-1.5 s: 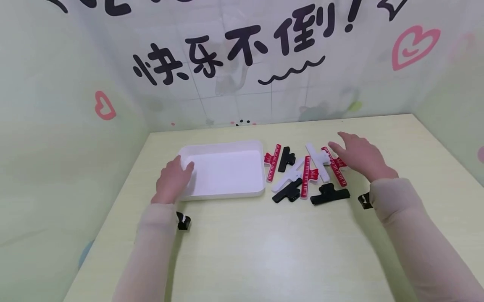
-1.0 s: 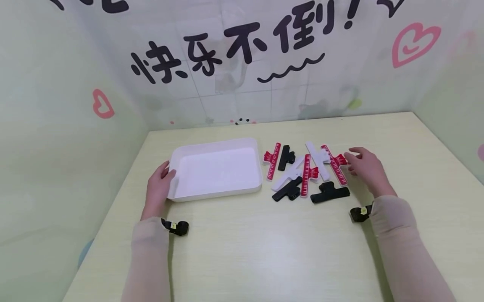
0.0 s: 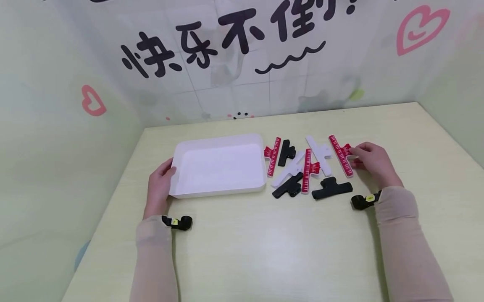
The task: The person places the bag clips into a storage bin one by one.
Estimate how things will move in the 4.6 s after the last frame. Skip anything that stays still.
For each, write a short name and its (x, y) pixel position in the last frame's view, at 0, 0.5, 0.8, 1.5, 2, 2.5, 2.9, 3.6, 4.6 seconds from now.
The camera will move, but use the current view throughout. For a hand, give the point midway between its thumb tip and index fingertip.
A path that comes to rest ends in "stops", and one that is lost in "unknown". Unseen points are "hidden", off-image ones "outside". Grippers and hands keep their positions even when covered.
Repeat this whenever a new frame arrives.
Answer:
red and white patterned bag clip: (342, 155) (349, 145) (341, 138) (303, 131) (282, 133) (247, 147) (242, 156) (237, 168) (235, 183)
right hand: (343, 149) (352, 140) (344, 132) (305, 127) (282, 129) (247, 143) (239, 152) (232, 163) (230, 176)

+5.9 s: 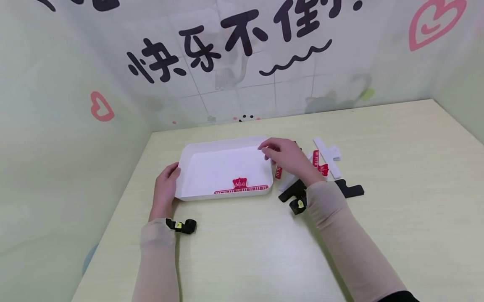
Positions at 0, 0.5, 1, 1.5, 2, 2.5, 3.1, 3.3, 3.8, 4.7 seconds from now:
small black bag clip: (291, 154) (291, 154) (291, 154) (291, 154) (291, 155) (291, 152) (296, 149) (297, 149) (294, 142) (258, 159)
right hand: (254, 151) (274, 141) (288, 140) (292, 146) (291, 151) (291, 152) (295, 144) (297, 141) (292, 133) (254, 151)

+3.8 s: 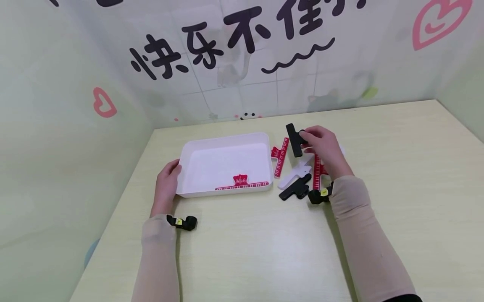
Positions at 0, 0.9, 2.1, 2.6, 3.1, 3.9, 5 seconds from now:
small black bag clip: (295, 140) (258, 157) (251, 167) (250, 172) stops
right hand: (294, 131) (255, 149) (244, 161) (243, 166) (242, 167) (243, 162) (272, 143)

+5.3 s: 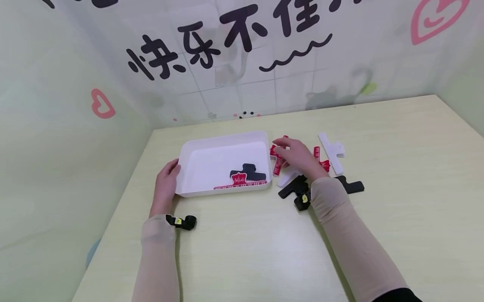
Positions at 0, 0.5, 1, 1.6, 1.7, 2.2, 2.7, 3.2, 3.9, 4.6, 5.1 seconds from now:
red and white patterned bag clip: (278, 156) (279, 157) (277, 160) (277, 158) (278, 156) (277, 154) (272, 150) (254, 149) (245, 153) (245, 161) (246, 160)
right hand: (267, 146) (265, 150) (267, 150) (270, 149) (271, 149) (272, 143) (269, 140) (254, 138) (240, 149) (240, 157) (241, 158)

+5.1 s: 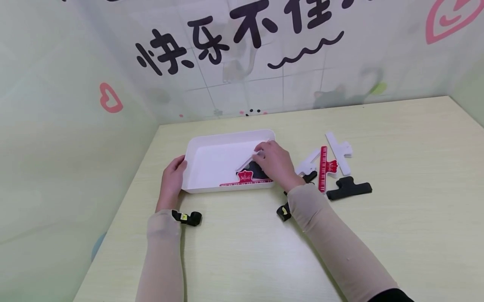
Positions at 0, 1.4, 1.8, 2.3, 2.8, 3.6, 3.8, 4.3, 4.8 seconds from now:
right hand: (247, 155) (249, 158) (247, 157) (251, 149) (270, 134) (318, 128) (320, 131) (329, 136) (332, 141)

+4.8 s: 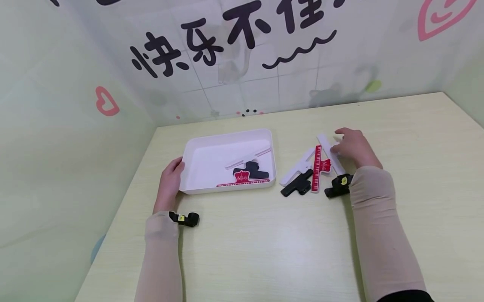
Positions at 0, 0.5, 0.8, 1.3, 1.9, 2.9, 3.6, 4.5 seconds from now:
long white bag clip: (331, 154) (331, 153) (331, 151) (335, 150) (330, 145) (293, 144) (252, 158) (240, 159)
right hand: (327, 140) (327, 142) (326, 143) (329, 138) (326, 132) (287, 129) (247, 145) (233, 158)

